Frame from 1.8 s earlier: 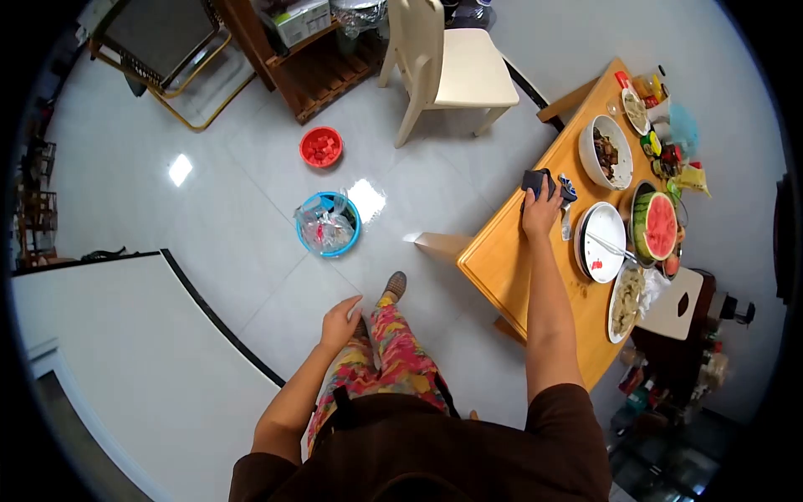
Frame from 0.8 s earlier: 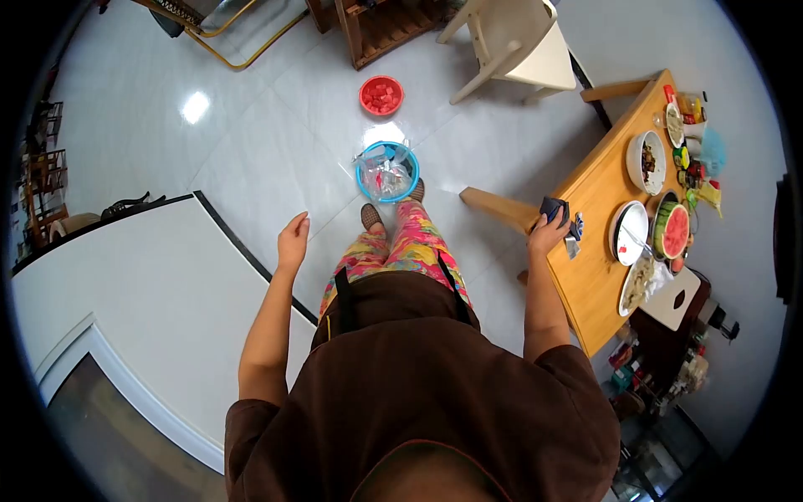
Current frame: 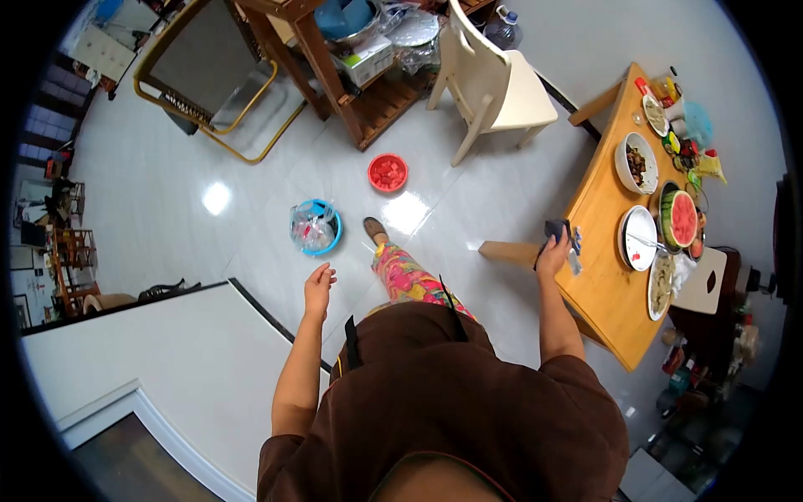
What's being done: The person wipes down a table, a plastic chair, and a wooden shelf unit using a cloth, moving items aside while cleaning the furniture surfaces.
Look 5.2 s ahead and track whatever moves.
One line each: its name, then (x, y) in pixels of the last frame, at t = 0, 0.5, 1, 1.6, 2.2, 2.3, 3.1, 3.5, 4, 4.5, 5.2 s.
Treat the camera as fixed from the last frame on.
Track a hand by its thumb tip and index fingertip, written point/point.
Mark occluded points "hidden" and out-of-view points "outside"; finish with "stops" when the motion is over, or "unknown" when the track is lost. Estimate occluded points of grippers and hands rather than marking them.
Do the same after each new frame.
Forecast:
dark blue-grey cloth: (558, 232) (499, 45) (463, 32) (490, 99) (457, 41) (465, 72) (484, 100) (495, 84) (479, 69) (476, 61) (536, 101)
cream plastic chair: (496, 85) (496, 85) (483, 74) (480, 83) (474, 81) (475, 78) (482, 70) (486, 68) (494, 58) (498, 45) (509, 43)
left hand: (328, 270)/(329, 263) (357, 191)/(358, 188) (434, 46)/(425, 45) (464, 3)/outside outside/(447, 2) outside/(447, 0) (463, 0)/(442, 1) (468, 7)/outside (462, 9)/(445, 4) (461, 7)/(436, 4) (464, 7)/(446, 3)
right hand: (551, 235)/(563, 225) (497, 51)/(499, 35) (467, 24)/(467, 19) (493, 99)/(490, 98) (458, 37)/(456, 40) (462, 66)/(459, 67) (481, 96)/(475, 94) (494, 81)/(488, 83) (484, 68)/(484, 66) (475, 67)/(470, 60) (534, 107)/(534, 102)

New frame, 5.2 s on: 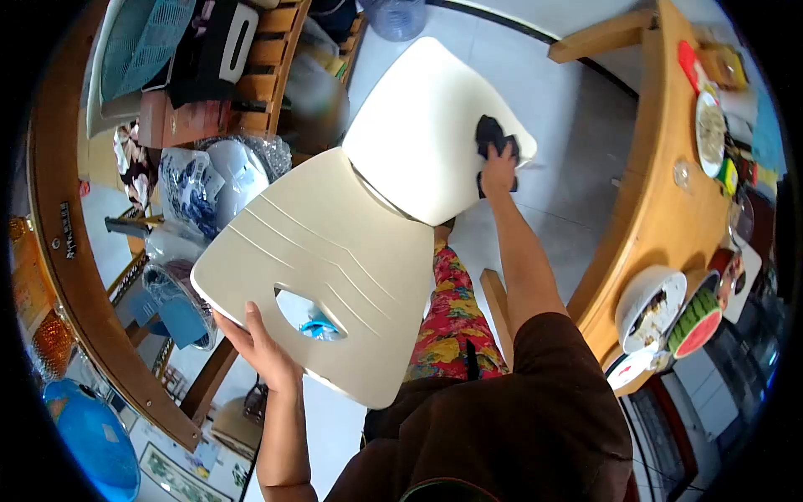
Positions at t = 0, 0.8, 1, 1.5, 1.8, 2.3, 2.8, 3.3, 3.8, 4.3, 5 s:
dark blue-grey cloth: (494, 143) (429, 331) (454, 317) (510, 294) (508, 304) (528, 275) (365, 441) (56, 338) (73, 332) stops
cream plastic chair: (383, 207) (388, 174) (409, 169) (488, 128) (529, 136) (541, 120) (526, 94) stops
stack of white sachets: (120, 391) (120, 391) (120, 391) (120, 391) (120, 391) (120, 391) (120, 391) (120, 391) (122, 394) (122, 394) (134, 415)
left hand: (246, 306)/(221, 293) (269, 289)/(269, 268) (301, 310)/(291, 284) (400, 245)/(344, 181) (481, 197)/(430, 114) (473, 214)/(402, 133) (157, 432)/(137, 434) (157, 425)/(137, 427) (151, 422)/(135, 427) (150, 413)/(130, 425) (151, 434)/(137, 439)
right hand: (492, 162)/(490, 146) (412, 344)/(408, 324) (437, 333)/(432, 314) (503, 301)/(491, 289) (513, 307)/(505, 287) (542, 274)/(524, 264) outside/(326, 481) (94, 392)/(69, 390) (113, 400)/(88, 386) (125, 410)/(95, 382) (132, 427)/(126, 425)

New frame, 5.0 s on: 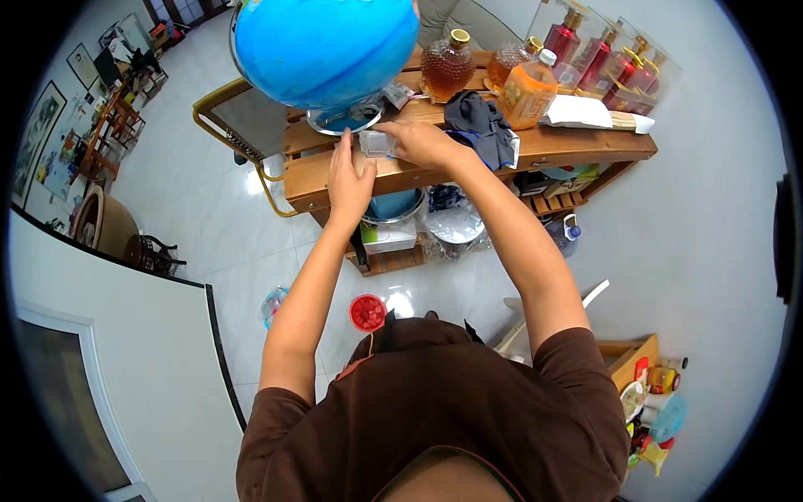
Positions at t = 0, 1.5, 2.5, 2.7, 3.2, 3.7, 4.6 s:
stack of white sachets: (378, 143) (334, 297) (329, 189) (339, 156) (370, 147) (433, 184) (472, 193)
silver foil packet with red trim: (398, 94) (398, 94) (398, 94) (398, 94) (398, 94) (398, 94) (406, 110)
left hand: (369, 160)/(345, 130) (287, 334)/(286, 331) (263, 306)/(265, 304) (251, 273)/(253, 267) (279, 212)/(282, 202) (387, 133)/(386, 123) (409, 135)/(405, 124)
right hand: (398, 146)/(377, 129) (331, 305)/(323, 285) (333, 199)/(309, 172) (356, 161)/(326, 145) (391, 157)/(376, 134) (438, 202)/(446, 169) (480, 206)/(483, 179)

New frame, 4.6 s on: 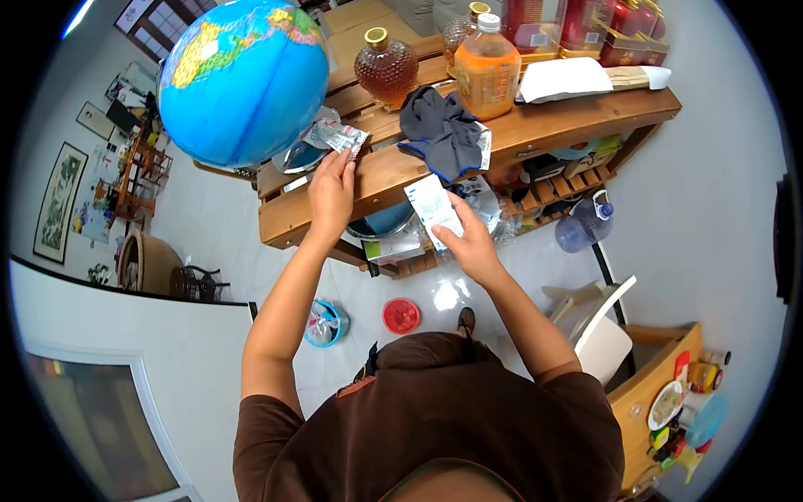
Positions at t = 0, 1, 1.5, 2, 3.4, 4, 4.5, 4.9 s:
stack of white sachets: (434, 210) (308, 252) (238, 322) (222, 334) (158, 344) (146, 268) (147, 215) (160, 167)
silver foil packet with red trim: (341, 137) (319, 213) (274, 280) (250, 311) (163, 351) (154, 270) (165, 216) (189, 163)
left hand: (349, 163)/(346, 151) (317, 237)/(303, 219) (284, 289)/(285, 273) (255, 316)/(258, 307) (168, 351)/(169, 345) (158, 276)/(164, 271) (169, 220)/(174, 217) (184, 175)/(190, 170)
right hand: (436, 228)/(440, 194) (350, 238)/(354, 210) (299, 294)/(303, 264) (269, 312)/(268, 289) (167, 349)/(163, 333) (163, 272)/(167, 257) (169, 218)/(180, 206) (163, 173)/(165, 158)

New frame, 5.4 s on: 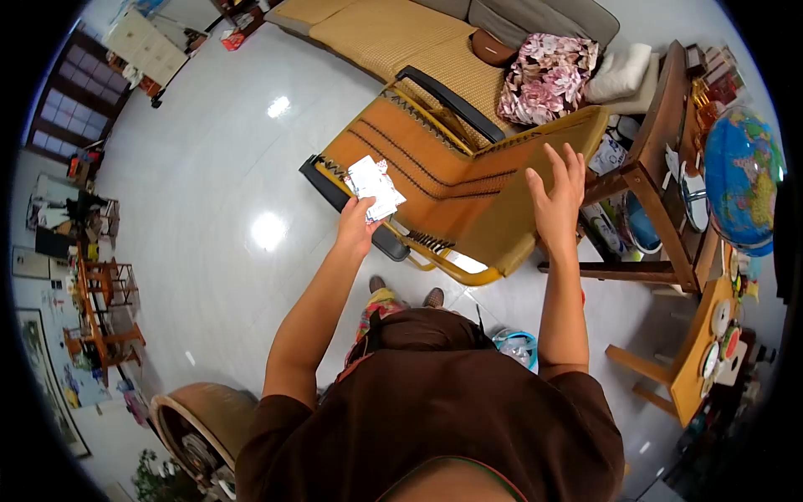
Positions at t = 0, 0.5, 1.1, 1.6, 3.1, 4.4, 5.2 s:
stack of white sachets: (375, 187) (398, 118) (418, 149) (435, 165) (434, 173) stops
silver foil packet with red trim: (380, 171) (386, 115) (412, 145) (429, 161) hidden hidden hidden
white printed paper wrapper: hidden hidden hidden hidden hidden (661, 130) (440, 155)
left hand: (371, 198)/(372, 189) (395, 126)/(397, 124) (417, 155)/(415, 155) (433, 169)/(425, 167) (473, 106)/(476, 105) (660, 122)/(654, 113) (415, 162)/(424, 151)
right hand: (531, 173)/(549, 147) (552, 184)/(572, 152) (563, 201)/(581, 180) (551, 171)/(581, 177) (540, 163)/(561, 152) (537, 323)/(547, 313) (544, 223)/(532, 216)

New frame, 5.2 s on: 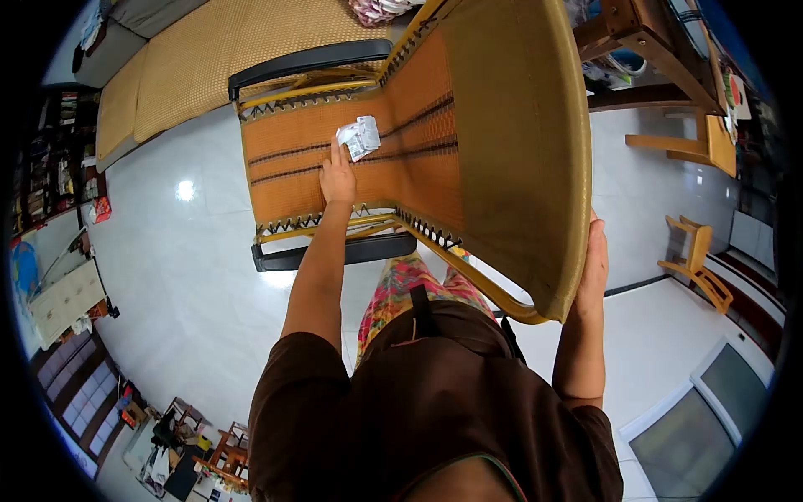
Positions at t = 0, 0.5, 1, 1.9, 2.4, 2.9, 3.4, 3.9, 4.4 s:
white printed paper wrapper: (356, 133) (353, 115) (616, 233) (628, 246) (613, 238) (600, 230) hidden hidden hidden
left hand: (342, 165)/(338, 146) (344, 139)/(339, 129) (577, 236)/(599, 225) (629, 246)/(625, 244) (613, 235)/(609, 226) (594, 207)/(585, 200) (646, 200)/(639, 189) (731, 131)/(736, 116) (720, 104)/(718, 89)
right hand: (595, 218)/(560, 192) (600, 207)/(613, 158) (627, 249)/(650, 186) (630, 256)/(625, 251) (614, 250)/(609, 251) (599, 236)/(598, 238) (627, 258)/(623, 255) (662, 228)/(658, 223) (700, 169)/(698, 163)

